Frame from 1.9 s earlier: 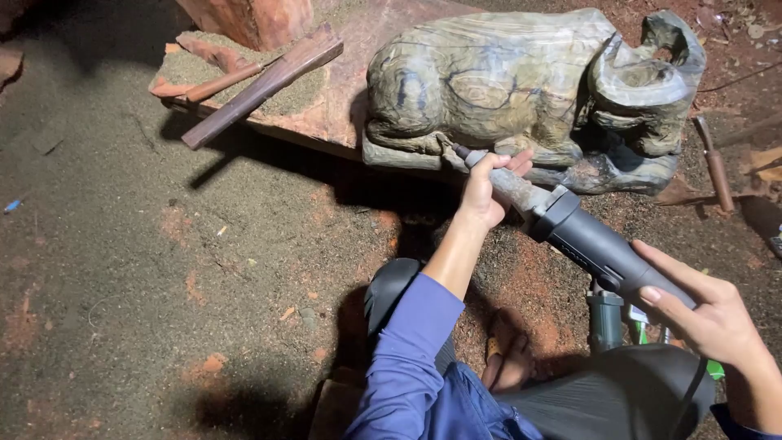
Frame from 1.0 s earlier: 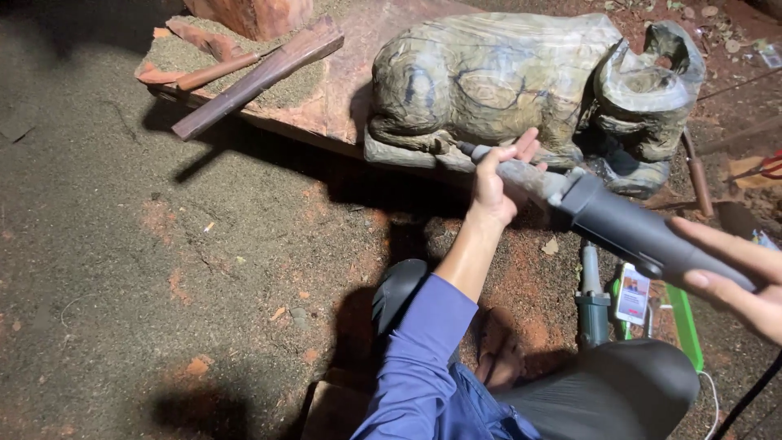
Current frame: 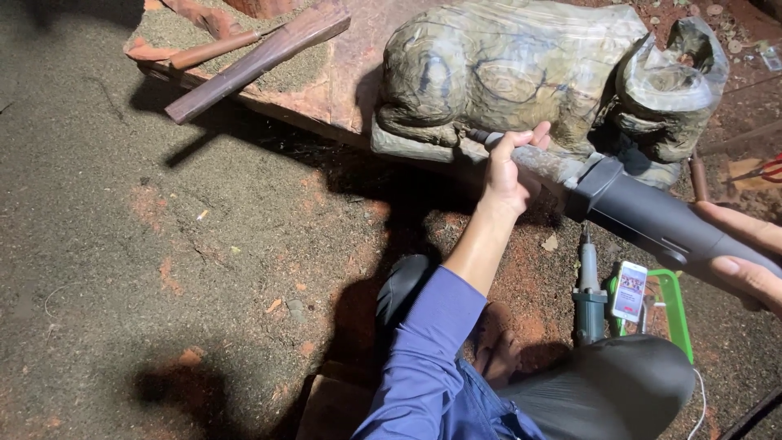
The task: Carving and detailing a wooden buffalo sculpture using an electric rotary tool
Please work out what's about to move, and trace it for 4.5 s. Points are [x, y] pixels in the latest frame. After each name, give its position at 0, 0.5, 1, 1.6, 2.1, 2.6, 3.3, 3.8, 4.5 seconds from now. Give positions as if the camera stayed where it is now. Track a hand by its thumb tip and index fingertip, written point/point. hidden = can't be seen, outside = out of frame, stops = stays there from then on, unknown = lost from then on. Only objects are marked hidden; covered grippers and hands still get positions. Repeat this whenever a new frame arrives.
black and silver electric rotary tool: [617, 202] [613, 202] [611, 210] [611, 212] [616, 208] [615, 206] [614, 208] [609, 217] [590, 239]
left hand: [526, 137]/[543, 125] [523, 138]/[543, 125] [520, 140]/[537, 134] [522, 144]/[543, 132] [516, 142]/[526, 137] [511, 145]/[521, 151] [516, 143]/[530, 137] [527, 149]/[545, 135] [524, 167]/[533, 161]
right hand: [716, 263]/[708, 203] [713, 267]/[702, 204] [710, 272]/[694, 210] [705, 272]/[690, 212] [707, 265]/[691, 205] [703, 262]/[687, 202] [702, 259]/[686, 204] [695, 282]/[684, 225] [656, 308]/[651, 261]

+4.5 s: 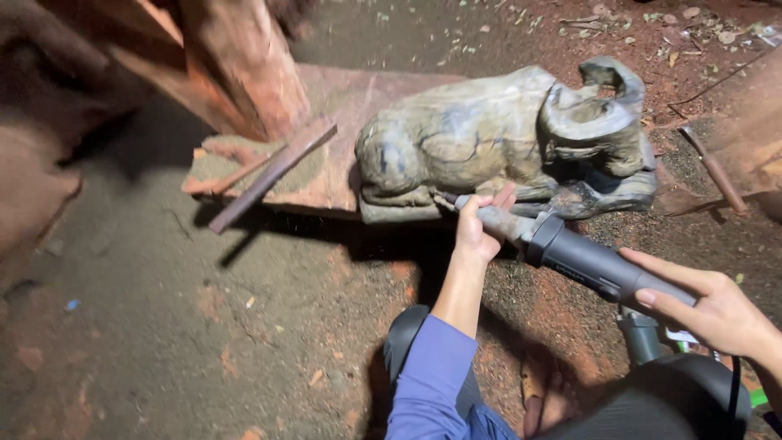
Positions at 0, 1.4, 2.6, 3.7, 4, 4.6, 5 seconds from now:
black and silver electric rotary tool: [565, 249] [550, 274] [554, 264] [562, 256] [560, 251] [560, 251] [567, 250]
left hand: [486, 199]/[494, 192] [489, 215]/[501, 210] [494, 202]/[494, 201] [496, 201]/[500, 200] [494, 198]/[493, 199] [490, 198]/[510, 186] [500, 197]/[505, 194]
right hand: [646, 303]/[628, 256] [613, 328]/[604, 289] [625, 316]/[617, 277] [635, 308]/[626, 265] [635, 307]/[626, 261] [632, 305]/[623, 260] [646, 302]/[634, 258]

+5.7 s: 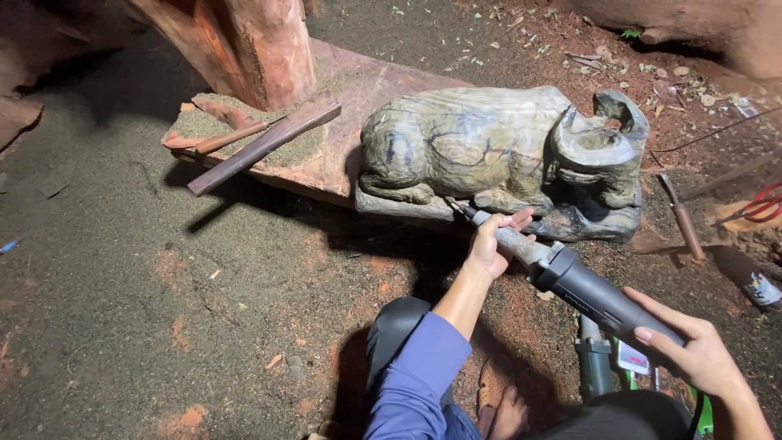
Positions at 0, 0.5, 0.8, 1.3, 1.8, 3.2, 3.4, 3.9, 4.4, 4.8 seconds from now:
black and silver electric rotary tool: [568, 276] [568, 279] [560, 280] [538, 292] [522, 294] [511, 315] [494, 300] [504, 334] [501, 357] [502, 348]
left hand: [506, 219]/[524, 210] [506, 220]/[526, 211] [505, 218]/[511, 215] [504, 222]/[516, 215] [504, 225]/[511, 218] [529, 246]/[535, 236] [498, 229]/[504, 223] [546, 270]/[537, 269] [532, 278]/[536, 264] [531, 266]/[515, 242]
right hand: [640, 337]/[630, 294] [635, 338]/[628, 295] [626, 341]/[619, 298] [590, 354]/[586, 315] [556, 356]/[556, 318] [511, 356]/[506, 324] [500, 344]/[495, 318] [498, 374]/[484, 343] [505, 392]/[474, 384] [511, 389]/[474, 399]

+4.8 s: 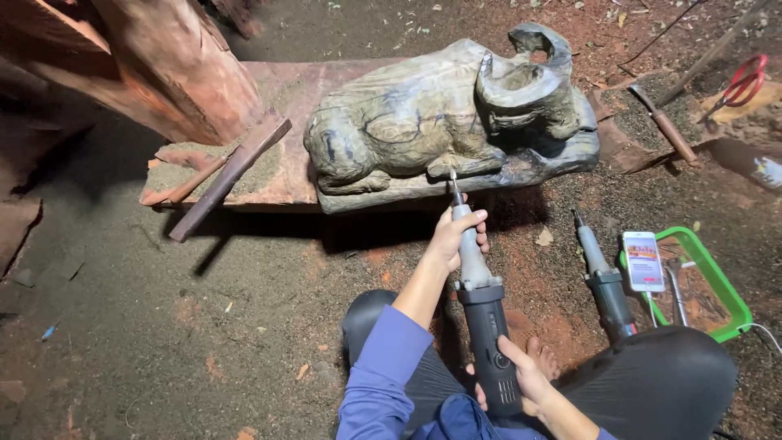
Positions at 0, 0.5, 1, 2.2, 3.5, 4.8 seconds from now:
black and silver electric rotary tool: [481, 301] [476, 298] [472, 300] [476, 296] [505, 309] [519, 285]
left hand: [481, 213]/[468, 195] [477, 210]/[468, 194] [474, 216]/[461, 191] [462, 209]/[453, 194] [490, 228]/[503, 218] [473, 213]/[490, 196]
right hand: [504, 338]/[473, 357] [497, 334]/[469, 339] [490, 337]/[461, 344] [508, 330]/[472, 342] [538, 359]/[516, 345] [573, 372]/[576, 314]

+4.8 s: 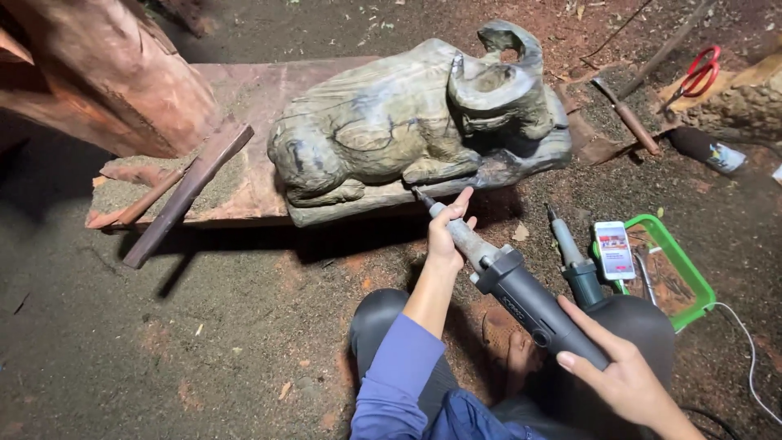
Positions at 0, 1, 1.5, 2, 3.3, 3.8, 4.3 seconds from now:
black and silver electric rotary tool: [507, 279] [526, 317] [505, 302] [493, 302] [627, 274] stops
left hand: [456, 210]/[472, 190] [501, 234]/[506, 227] [476, 230]/[480, 223] [465, 229]/[465, 224] unknown
right hand: [565, 363]/[564, 304] [570, 384]/[567, 329] outside [546, 323]/[551, 277] [645, 296]/[593, 256] [642, 297]/[593, 261] [641, 294]/[594, 264]

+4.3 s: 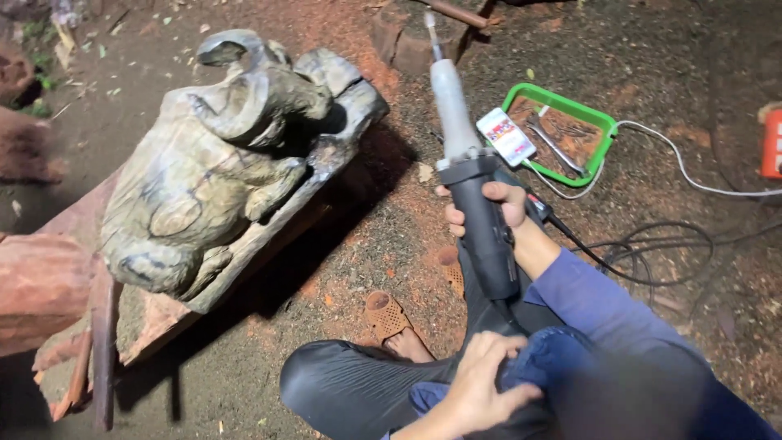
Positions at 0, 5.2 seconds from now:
black and silver electric rotary tool: [469, 177] [487, 180]
right hand: [490, 190]/[444, 189] [502, 197]/[463, 180]

